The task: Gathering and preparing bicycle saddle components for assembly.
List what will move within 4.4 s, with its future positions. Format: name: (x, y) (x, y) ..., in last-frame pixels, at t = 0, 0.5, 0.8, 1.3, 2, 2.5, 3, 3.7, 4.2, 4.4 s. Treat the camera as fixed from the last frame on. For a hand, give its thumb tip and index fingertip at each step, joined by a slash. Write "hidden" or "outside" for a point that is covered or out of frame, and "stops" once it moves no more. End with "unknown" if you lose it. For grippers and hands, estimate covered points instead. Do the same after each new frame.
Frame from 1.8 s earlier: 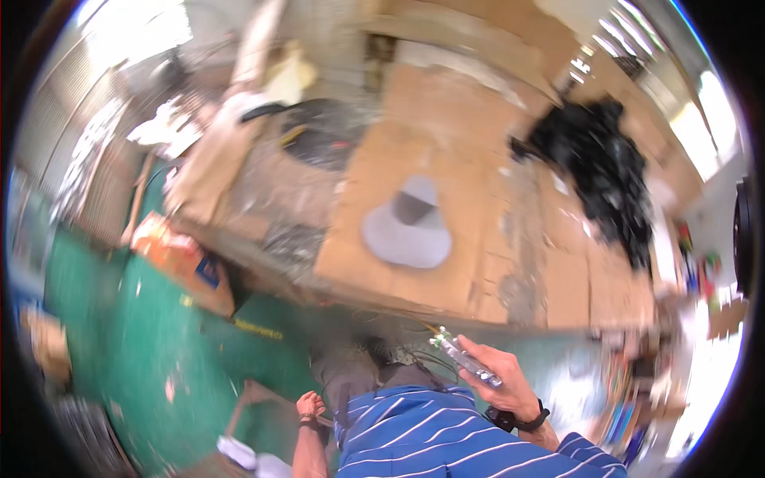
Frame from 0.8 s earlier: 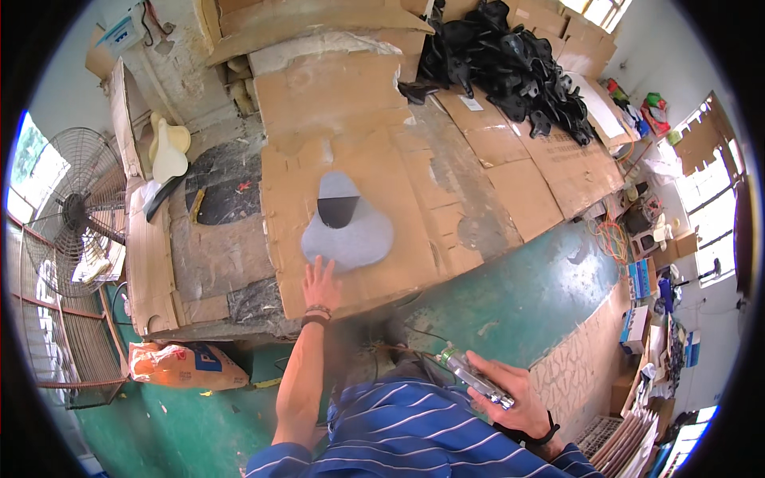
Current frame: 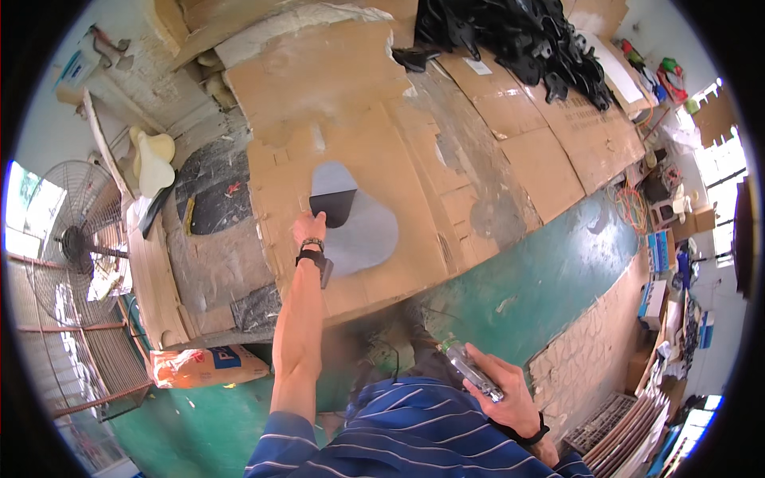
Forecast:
metal spray gun: (471, 370) (474, 358) (486, 355) (480, 376) (457, 391) (474, 368) (468, 387) (491, 411) (524, 389) (498, 404)
left hand: (321, 212)/(310, 215) (307, 216)/(309, 214) (303, 311)/(304, 308) (315, 372)/(316, 372) (319, 367)/(320, 365) (325, 374)/(327, 373) (324, 364)/(325, 362) (322, 364)/(325, 363) (311, 313)/(312, 309) (304, 284)/(304, 280)
right hand: (467, 383)/(470, 346) (472, 373)/(474, 331) (495, 381)/(484, 321) (473, 390)/(480, 345) (453, 406)/(452, 366) (468, 380)/(474, 338) (465, 399)/(465, 357) (497, 420)/(488, 380) (514, 406)/(520, 367) (503, 414)/(503, 368)

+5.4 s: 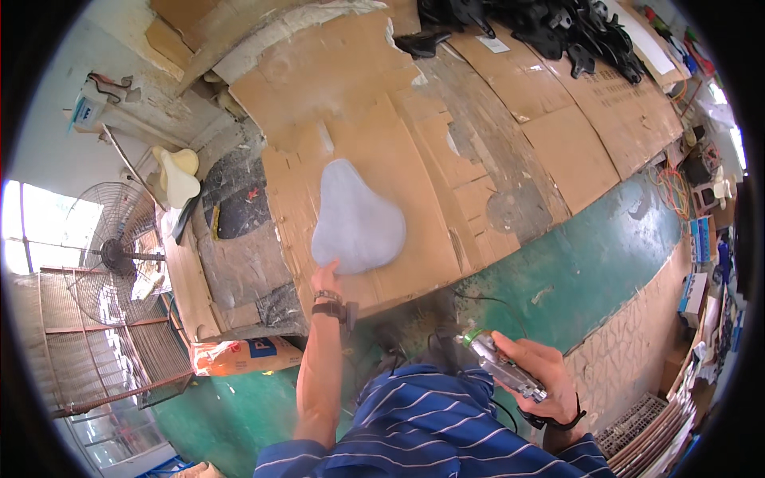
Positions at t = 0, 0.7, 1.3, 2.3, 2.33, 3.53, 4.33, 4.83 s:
metal spray gun: (503, 367) (409, 278) (390, 231) (394, 415) (396, 417) (468, 419) (434, 433) (430, 382)
gray fabric saddle cover: (355, 221) (328, 197) (239, 253) (478, 444) (482, 443) (524, 441) (524, 441) hidden
left hand: (334, 261)/(329, 257) (317, 203)/(318, 194) (209, 289)/(204, 277) (487, 450)/(485, 448) (491, 449)/(489, 446) (540, 417)/(539, 412) (478, 423)/(475, 420) (421, 408)/(415, 404)
right hand: (509, 392)/(498, 332) (414, 287)/(402, 264) (389, 242)/(386, 226) (407, 415)/(388, 417) (408, 417)/(391, 418) (472, 420)/(463, 418) (445, 432)/(422, 434) (445, 394)/(415, 374)

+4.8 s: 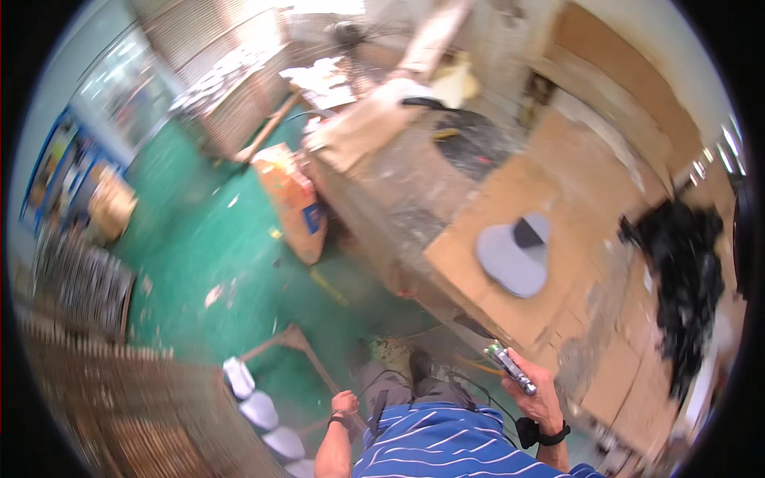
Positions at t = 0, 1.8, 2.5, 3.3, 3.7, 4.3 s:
metal spray gun: (510, 368) (529, 396) (561, 383) (542, 395) (534, 375) (555, 386)
left hand: (352, 395)/(351, 387) (517, 216)/(513, 221) (388, 292)/(389, 291) (365, 305)/(366, 305) (361, 310)/(363, 311) (365, 313)/(366, 313)
right hand: (504, 386)/(509, 353) (515, 414)/(546, 382) (545, 398)/(578, 361) (529, 410)/(563, 373) (521, 390)/(550, 355) (538, 396)/(574, 367)

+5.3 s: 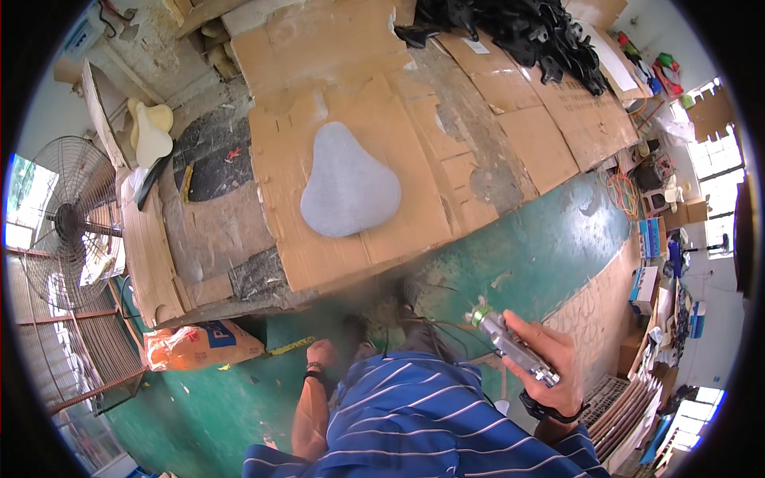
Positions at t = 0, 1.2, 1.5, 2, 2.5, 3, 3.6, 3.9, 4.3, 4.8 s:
metal spray gun: (513, 344) (543, 326) (529, 329) (477, 382) (499, 419) (499, 436) (472, 430) (474, 426) (470, 424) (499, 426)
gray fabric saddle cover: (348, 185) (352, 184) (355, 189) (424, 108) (508, 299) (519, 392) (508, 384) (502, 385) (493, 373) (493, 366)
left hand: (329, 342)/(331, 343) (312, 218)/(303, 211) (318, 160)/(315, 157) (379, 113)/(364, 101) (507, 263)/(508, 263) (529, 381)/(528, 380) (512, 381)/(512, 380) (515, 380)/(514, 380) (495, 365)/(487, 359) (458, 353)/(453, 345)
right hand: (511, 361)/(509, 311) (536, 344)/(544, 298) (524, 351)/(535, 302) (461, 406)/(501, 359) (479, 427)/(520, 412) (484, 444)/(508, 435) (465, 434)/(476, 429) (467, 430)/(477, 427) (463, 428)/(474, 425) (485, 432)/(510, 424)

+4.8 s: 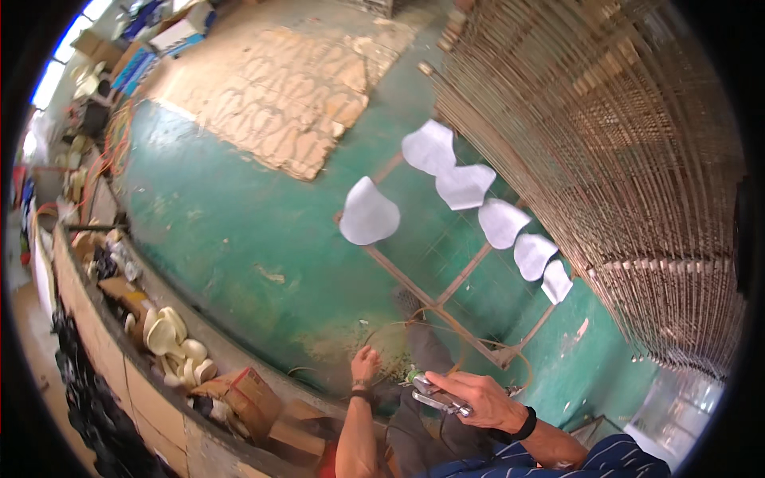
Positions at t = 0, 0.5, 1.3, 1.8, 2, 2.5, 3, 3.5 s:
metal spray gun: (439, 394) outside outside outside outside outside outside outside
left hand: (374, 350)/(369, 346) (363, 451)/(361, 442) (449, 454)/(445, 450) (433, 458)/(430, 452) (433, 460)/(432, 454) (432, 458)/(429, 452) stops
right hand: (457, 410)/(431, 373) outside outside outside outside outside outside outside

